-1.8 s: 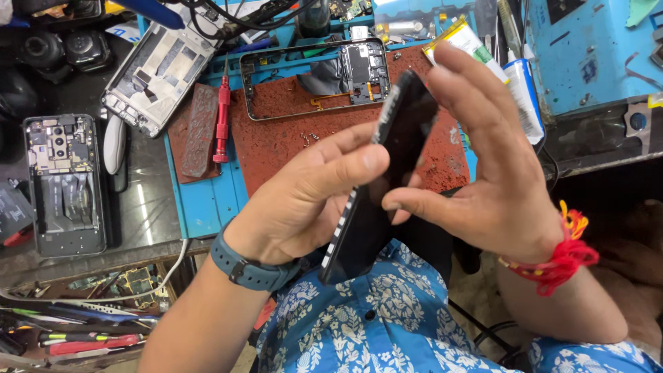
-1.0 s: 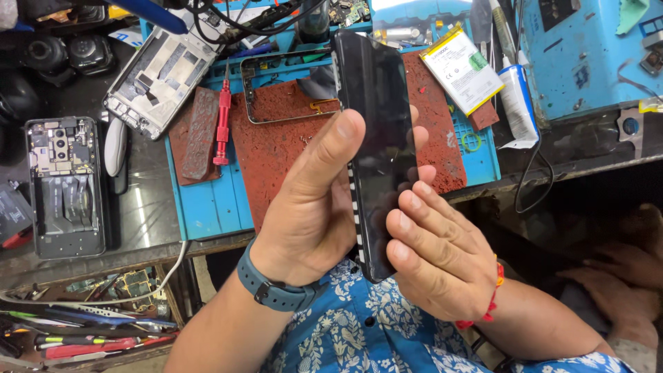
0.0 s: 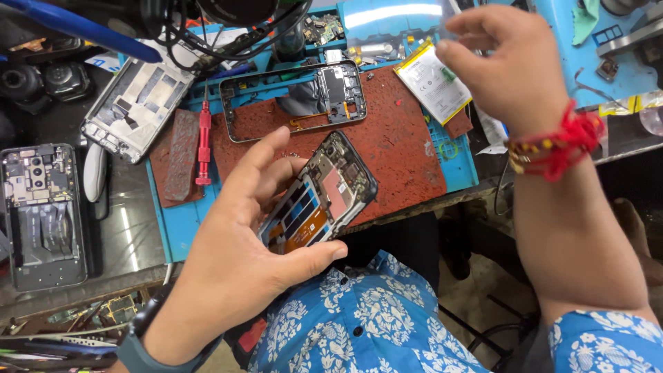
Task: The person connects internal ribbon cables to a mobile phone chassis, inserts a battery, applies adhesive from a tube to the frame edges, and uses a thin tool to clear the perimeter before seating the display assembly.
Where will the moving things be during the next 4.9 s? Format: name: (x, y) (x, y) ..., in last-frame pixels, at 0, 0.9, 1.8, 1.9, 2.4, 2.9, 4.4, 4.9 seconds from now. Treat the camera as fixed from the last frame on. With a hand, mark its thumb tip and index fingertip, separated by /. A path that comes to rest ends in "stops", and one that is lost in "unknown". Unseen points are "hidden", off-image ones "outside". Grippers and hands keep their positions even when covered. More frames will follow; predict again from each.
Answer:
phone chassis with display: (319, 197) (339, 199) (317, 209) (317, 209) (319, 213) (322, 215) (348, 332) (325, 321)
left hand: (340, 255)/(281, 130) (351, 234)/(353, 146) (273, 265)/(289, 227) (271, 265)/(284, 234) (288, 271)/(280, 229) (289, 275)/(271, 196) (295, 341)/(364, 260) (286, 341)/(347, 243)
right hand: (446, 49)/(453, 23) (395, 94)/(398, 68) (371, 226)/(364, 201) (387, 226)/(386, 203) (349, 234)/(321, 250) (346, 233)/(321, 245) (381, 346)/(369, 337) outside/(333, 362)

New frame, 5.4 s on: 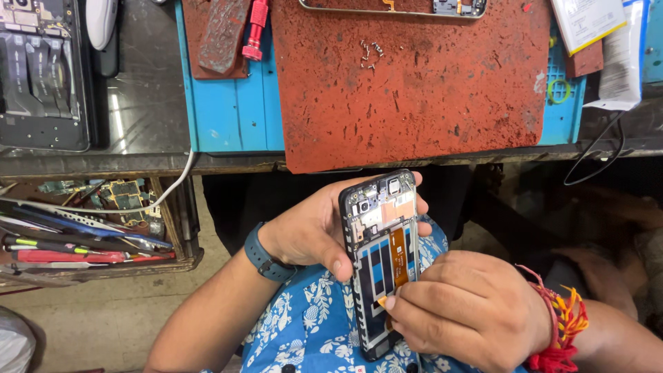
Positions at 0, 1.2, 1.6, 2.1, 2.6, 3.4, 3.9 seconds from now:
phone chassis with display: (382, 261) (395, 265) (396, 266) (394, 267) (393, 265) (391, 263) (387, 263)
left hand: (342, 275)/(417, 176) (351, 285)/(419, 185) (354, 290)/(419, 184) (353, 288)/(417, 183) (353, 285)/(417, 184) (359, 289)/(416, 183) (346, 294)/(416, 184)
right hand: (395, 316)/(389, 297) (411, 323)/(403, 311) (418, 342)/(409, 320) (423, 344)/(414, 322) (426, 334)/(420, 318) (419, 337)/(417, 322) (454, 335)/(449, 278)

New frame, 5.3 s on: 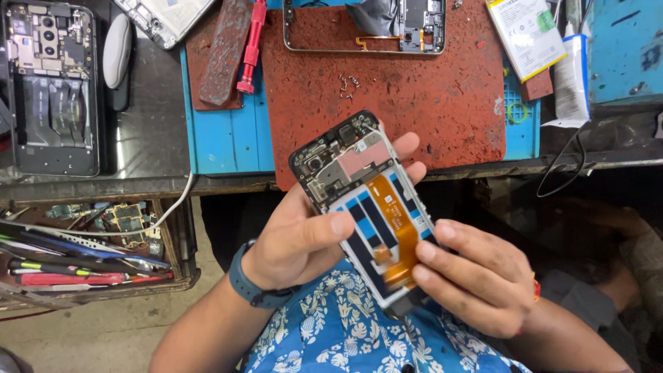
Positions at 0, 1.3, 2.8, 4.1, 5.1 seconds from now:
phone chassis with display: (368, 212) (390, 248) (407, 250) (414, 247) (416, 254)
left hand: (345, 222)/(386, 139) (386, 260)/(394, 225) (369, 265)/(387, 205) (401, 267)/(408, 236) (401, 281)/(411, 239)
right hand: (427, 272)/(426, 262) (417, 228)/(414, 193) (436, 231)/(434, 214) (420, 265)/(445, 191) (422, 273)/(449, 202)

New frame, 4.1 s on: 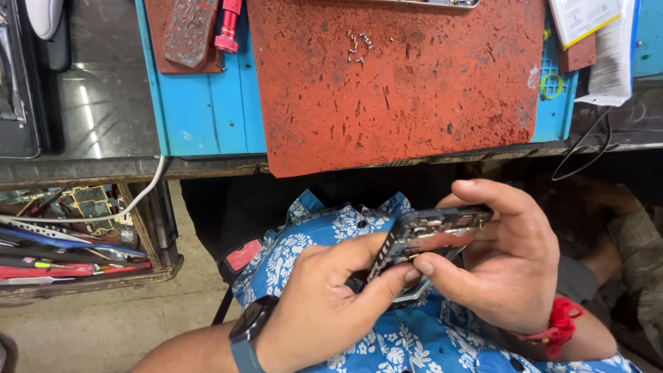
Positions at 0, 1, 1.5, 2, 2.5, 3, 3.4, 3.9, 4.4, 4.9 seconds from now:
phone chassis with display: (423, 249) (426, 259) (427, 256) (437, 268) (440, 269) (428, 258) (426, 256) (429, 258) (388, 238) (351, 197)
left hand: (407, 273)/(417, 236) (408, 289)/(421, 242) (403, 283)/(420, 241) (409, 295)/(425, 261) (411, 300)/(427, 257) (410, 287)/(420, 251) (414, 284)/(421, 257) (418, 283)/(413, 262) (373, 243)/(384, 223) (350, 198)/(351, 173)
right hand: (426, 266)/(463, 183) (429, 277)/(470, 199) (427, 281)/(475, 187) (432, 284)/(485, 205) (434, 284)/(489, 221) (428, 277)/(474, 208) (425, 272)/(468, 205) (425, 276)/(462, 219) (420, 267)/(432, 193) (450, 224)/(449, 195)

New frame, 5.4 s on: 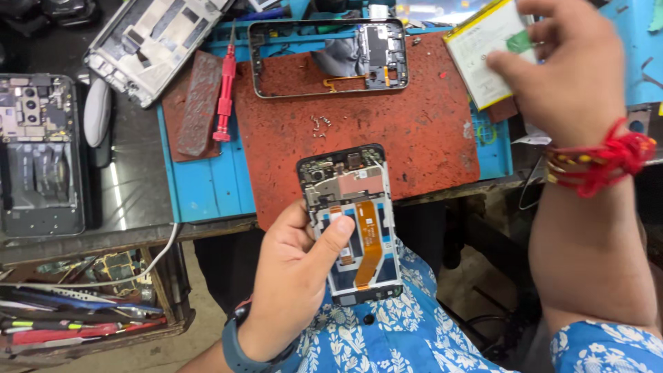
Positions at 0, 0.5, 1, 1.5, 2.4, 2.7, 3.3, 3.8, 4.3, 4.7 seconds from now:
phone chassis with display: (350, 224) (359, 218) (364, 216) (369, 218) (370, 221) (371, 224) (379, 234) (383, 239) (398, 247) (401, 250)
yellow-edged phone battery: (492, 54) (439, 233) (390, 245) (382, 249) (380, 247) (379, 246) (382, 259) (385, 266) (391, 274) (393, 271)
left hand: (343, 222)/(350, 204) (354, 218)/(365, 205) (353, 239)/(362, 200) (358, 244)/(368, 211) (358, 245)/(367, 208) (359, 244)/(370, 208) (362, 251)/(376, 218) (373, 259)/(381, 230) (385, 276)/(391, 241) (386, 280)/(389, 242)
right hand: (496, 60)/(517, 18) (466, 239)/(485, 187) (417, 252)/(421, 203) (407, 255)/(411, 213) (402, 252)/(407, 217) (400, 250)/(411, 215) (416, 259)/(410, 240) (414, 261)/(402, 231) (421, 254)/(415, 240) (425, 254)/(415, 238)

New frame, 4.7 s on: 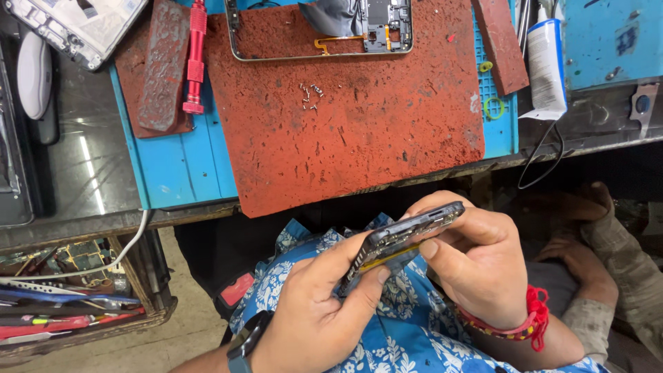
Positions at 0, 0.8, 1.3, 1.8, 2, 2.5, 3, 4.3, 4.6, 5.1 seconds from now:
phone chassis with display: (399, 242) (398, 249) (398, 250) (364, 243) (348, 238) (375, 291) (372, 303) (344, 265) (344, 266) (348, 271)
yellow-edged phone battery: (387, 261) (384, 265) (381, 268) (371, 270) (358, 264) (394, 309) hidden hidden hidden hidden
white and blue adhesive tube: (546, 68) (546, 68) (546, 68) (546, 68) (546, 68) (546, 68) (546, 68) (604, 70) (591, 146) (558, 214)
left hand: (383, 276)/(387, 235) (386, 280)/(390, 237) (384, 279)/(391, 234) (353, 264)/(360, 232) (341, 260)/(347, 223) (330, 314)/(346, 167) (331, 304)/(344, 265) (329, 274)/(328, 238) (329, 276)/(325, 239) (328, 280)/(327, 244)
right hand: (425, 245)/(414, 228) (410, 251)/(413, 228) (396, 260)/(410, 228) (395, 275)/(395, 223) (391, 278)/(386, 239) (406, 275)/(369, 273) (377, 272)/(348, 300) (609, 93)/(635, 78) (619, 163)/(617, 152) (585, 218)/(572, 198)

